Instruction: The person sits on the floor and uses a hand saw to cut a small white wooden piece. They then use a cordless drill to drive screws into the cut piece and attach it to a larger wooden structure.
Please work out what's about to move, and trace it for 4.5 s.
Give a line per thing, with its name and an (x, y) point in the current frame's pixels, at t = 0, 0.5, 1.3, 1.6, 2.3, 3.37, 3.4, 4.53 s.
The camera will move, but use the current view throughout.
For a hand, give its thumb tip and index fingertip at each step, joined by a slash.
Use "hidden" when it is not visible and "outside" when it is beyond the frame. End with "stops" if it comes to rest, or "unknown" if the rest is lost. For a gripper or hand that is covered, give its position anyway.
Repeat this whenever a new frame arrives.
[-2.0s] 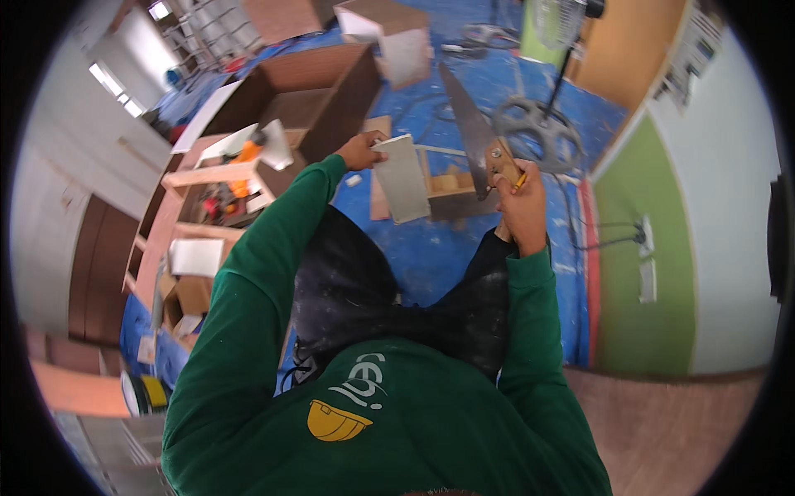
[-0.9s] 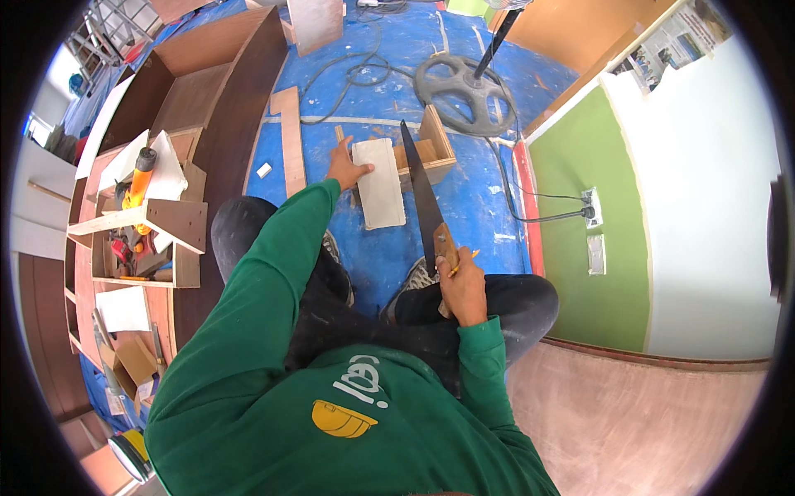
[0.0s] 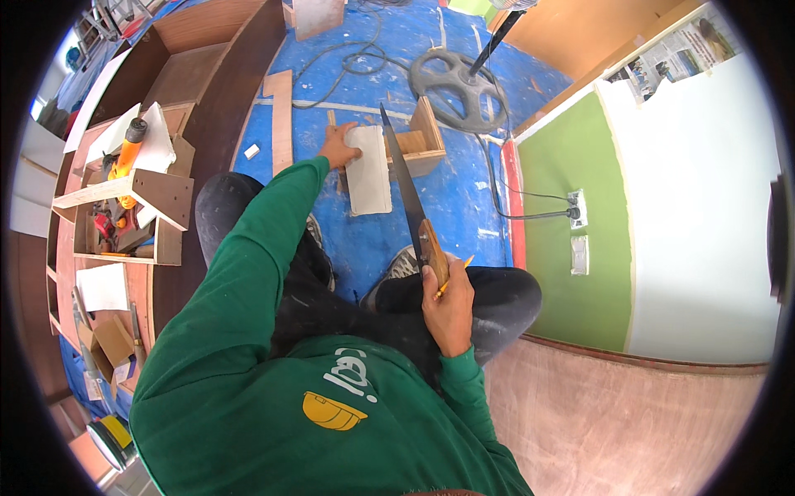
hand saw with wooden handle: (414, 205) (411, 208) (407, 215) (413, 220) (386, 163) (404, 202) (395, 183) (392, 177)
small white wooden board: (366, 170) (369, 170) (370, 180) stops
yellow pencil: (452, 278) (451, 283) (457, 285) (469, 296) (427, 210) (454, 265) (442, 235) (437, 223)
left hand: (358, 154)/(355, 121) (360, 152)/(357, 123) (366, 130)/(359, 137) stops
right hand: (429, 268)/(442, 254) (429, 272)/(441, 258) (433, 279)/(444, 263) (441, 289)/(452, 272) (405, 209)/(417, 197) (424, 253)/(433, 237) (420, 243)/(430, 229) (415, 226)/(425, 212)

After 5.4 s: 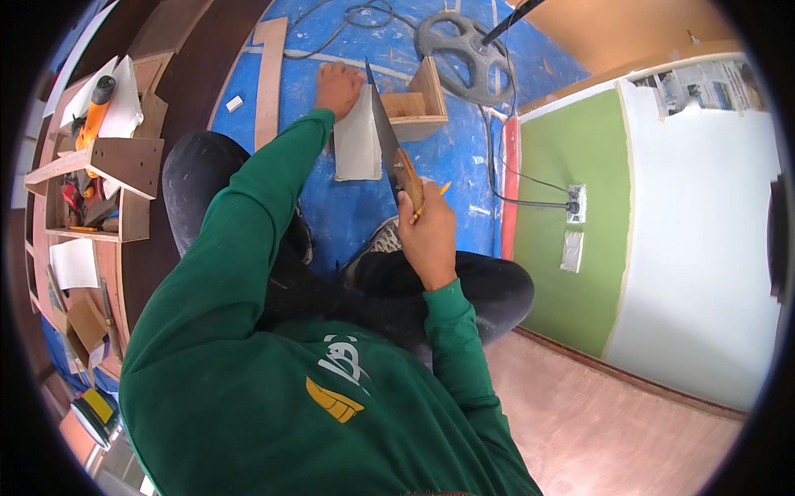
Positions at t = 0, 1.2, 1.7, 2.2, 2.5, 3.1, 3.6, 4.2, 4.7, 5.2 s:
hand saw with wooden handle: (389, 143) (379, 173) (365, 159) (358, 137) (367, 160) (364, 148) (366, 159) (363, 150) (367, 163) (352, 118)
small white wooden board: (356, 134) (338, 121) (337, 119) (337, 120) (341, 120) (340, 119) (340, 120) (341, 119) (342, 121) (331, 97)
yellow pencil: (431, 202) (438, 260) (421, 231) (408, 199) (417, 231) (413, 210) (422, 234) (413, 210) (419, 231) (388, 156)
left hand: (361, 77)/(350, 74) (335, 86)/(306, 106) (335, 86)/(307, 106) (335, 85)/(307, 105) (338, 86)/(309, 105) (339, 86)/(311, 105) (338, 84)/(310, 106) (340, 85)/(311, 104) (340, 86)/(312, 104) (340, 83)/(305, 98)
right hand: (405, 197)/(417, 187) (404, 242)/(419, 216) (391, 220)/(405, 195) (381, 198)/(393, 175) (387, 221)/(401, 197) (385, 208)/(398, 186) (393, 227)/(405, 204) (388, 210)/(398, 190) (389, 228)/(401, 206) (365, 151)/(377, 143)

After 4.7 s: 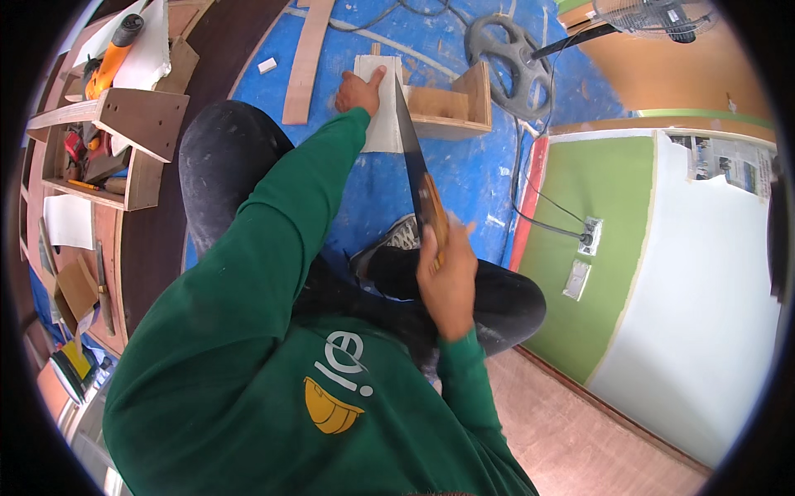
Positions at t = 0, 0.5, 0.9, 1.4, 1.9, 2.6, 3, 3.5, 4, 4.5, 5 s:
hand saw with wooden handle: (416, 164) (406, 112) (417, 169) (420, 186) (418, 177) (419, 193) (416, 177) (407, 135) (414, 158) (420, 203) (414, 181)
small white wooden board: (379, 104) (372, 77) (367, 78) (372, 79) (371, 77) (368, 77) (370, 76) (369, 67) (370, 64) (371, 68) (362, 65)
yellow pencil: (457, 244) (436, 159) (468, 269) (472, 293) (465, 279) (465, 295) (456, 257) (437, 198) (446, 233) (459, 297) (451, 253)
left hand: (384, 68)/(349, 80) (385, 65)/(342, 73) (383, 67)/(342, 75) (386, 67)/(343, 75) (386, 65)/(343, 74) (383, 66)/(341, 74) (388, 64)/(345, 71) (385, 56)/(342, 63) stops
right hand: (428, 236)/(443, 215) (414, 150)/(427, 143) (438, 250)/(455, 223) (439, 270)/(455, 243) (434, 255)/(450, 230) (432, 274)/(448, 247) (428, 244)/(445, 219) (415, 192)/(430, 176) (423, 226)/(437, 207) (432, 282)/(447, 259) (429, 243)/(442, 226)

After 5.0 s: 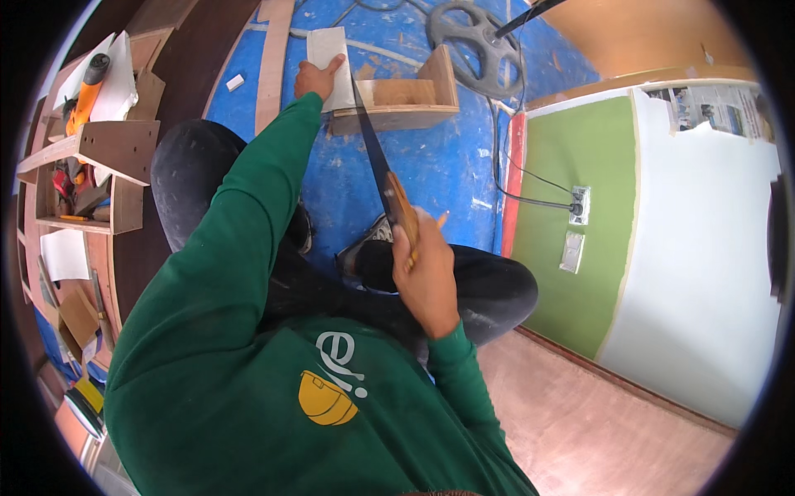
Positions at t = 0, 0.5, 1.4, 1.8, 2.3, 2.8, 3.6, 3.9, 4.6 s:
hand saw with wooden handle: (380, 171) (395, 197) (421, 243) (491, 204) (534, 207) (478, 172) (444, 200) (428, 204) (435, 218)
small white wooden board: (329, 69) (334, 74) (309, 34) (348, 91) (374, 54) (346, 99) (355, 114) (346, 114) (349, 119)
yellow pencil: (427, 239) (454, 285) (470, 351) (507, 324) (525, 341) (495, 297) (485, 298) (479, 295) (478, 321)
left hand: (347, 57)/(308, 70) (351, 63)/(308, 73) (299, 20)/(293, 34) (336, 71)/(336, 78) (358, 43)/(366, 44) (343, 105)/(349, 104) (370, 120)/(377, 120) (382, 137)/(391, 136) (373, 78)/(370, 61)
right hand: (403, 232)/(415, 213) (423, 272)/(434, 250) (444, 338)/(458, 314) (498, 300)/(504, 278) (523, 316)/(529, 293) (487, 269)/(490, 247) (468, 279)/(472, 261) (460, 283)/(464, 266) (461, 305)/(467, 287)

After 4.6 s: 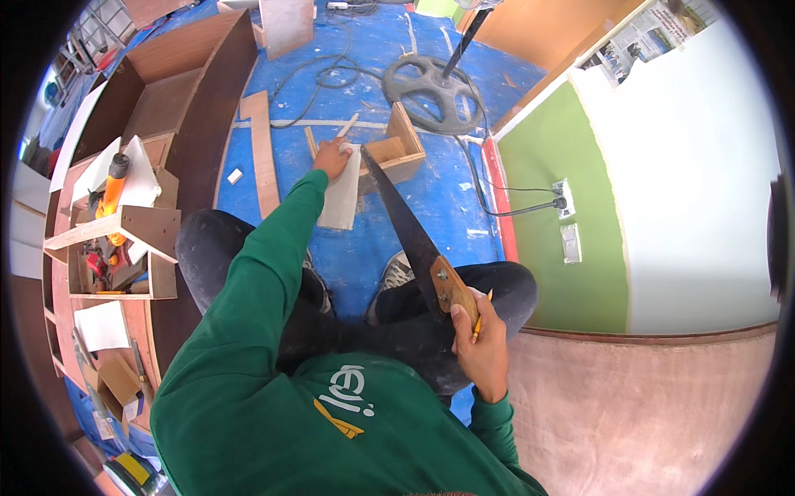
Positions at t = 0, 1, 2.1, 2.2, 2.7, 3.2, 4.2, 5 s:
hand saw with wooden handle: (416, 242) (370, 204) (374, 223) (366, 212) (368, 216) (360, 199) (352, 191) (372, 232)
yellow pencil: (479, 320) (427, 268) (435, 293) (420, 278) (423, 282) (400, 248) (395, 243) (435, 305)
left hand: (349, 148)/(344, 134) (322, 147)/(315, 148) (327, 145)/(315, 147) (327, 145)/(315, 148) (330, 145)/(317, 148) (329, 144)/(314, 146) (330, 144)/(316, 147) (327, 152)/(312, 156)
right hand: (459, 308)/(462, 293) (404, 264)/(413, 245) (406, 288)/(417, 261) (394, 273)/(404, 246) (394, 274)/(403, 248) (377, 249)/(389, 227) (374, 245)/(385, 223) (396, 294)/(403, 268)

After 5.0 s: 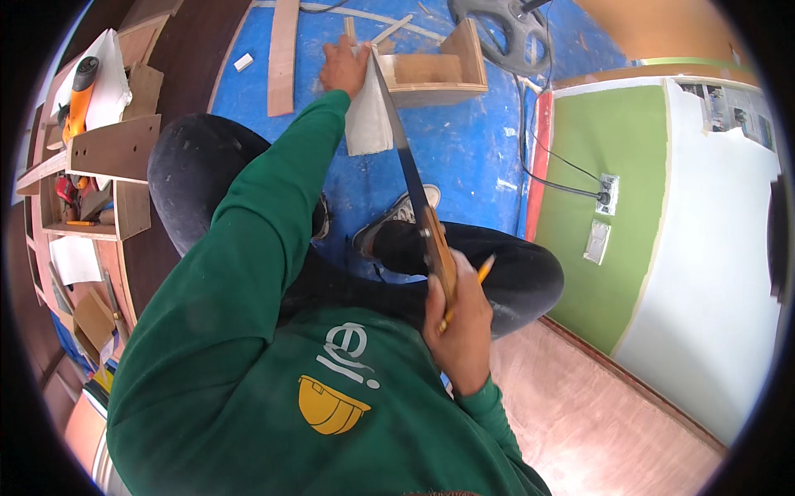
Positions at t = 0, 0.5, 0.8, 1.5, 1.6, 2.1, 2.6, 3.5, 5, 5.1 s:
hand saw with wooden handle: (412, 177) (410, 167) (392, 111) (402, 164) (411, 187) (400, 136) (388, 107) (405, 172) (404, 154) (409, 169)
small white wooden board: (366, 105) (372, 106) (369, 100) (369, 102) (370, 101) (360, 70) (358, 69) (358, 70) (354, 51) (352, 51)
yellow pencil: (467, 293) (463, 285) (438, 183) (458, 261) (466, 297) (452, 230) (437, 183) (468, 294) (463, 256) (470, 282)
left hand: (364, 51)/(344, 50) (369, 46)/(350, 45) (368, 43)/(350, 45) (371, 45)/(353, 46) (373, 44)/(356, 45) (367, 42)/(329, 52) stops
right hand: (424, 264)/(440, 235) (428, 272)/(449, 240) (409, 186)/(426, 165) (428, 250)/(440, 225) (436, 286)/(450, 256) (423, 217)/(436, 191) (407, 176)/(420, 152) (434, 281)/(450, 246) (428, 244)/(445, 213) (437, 271)/(454, 237)

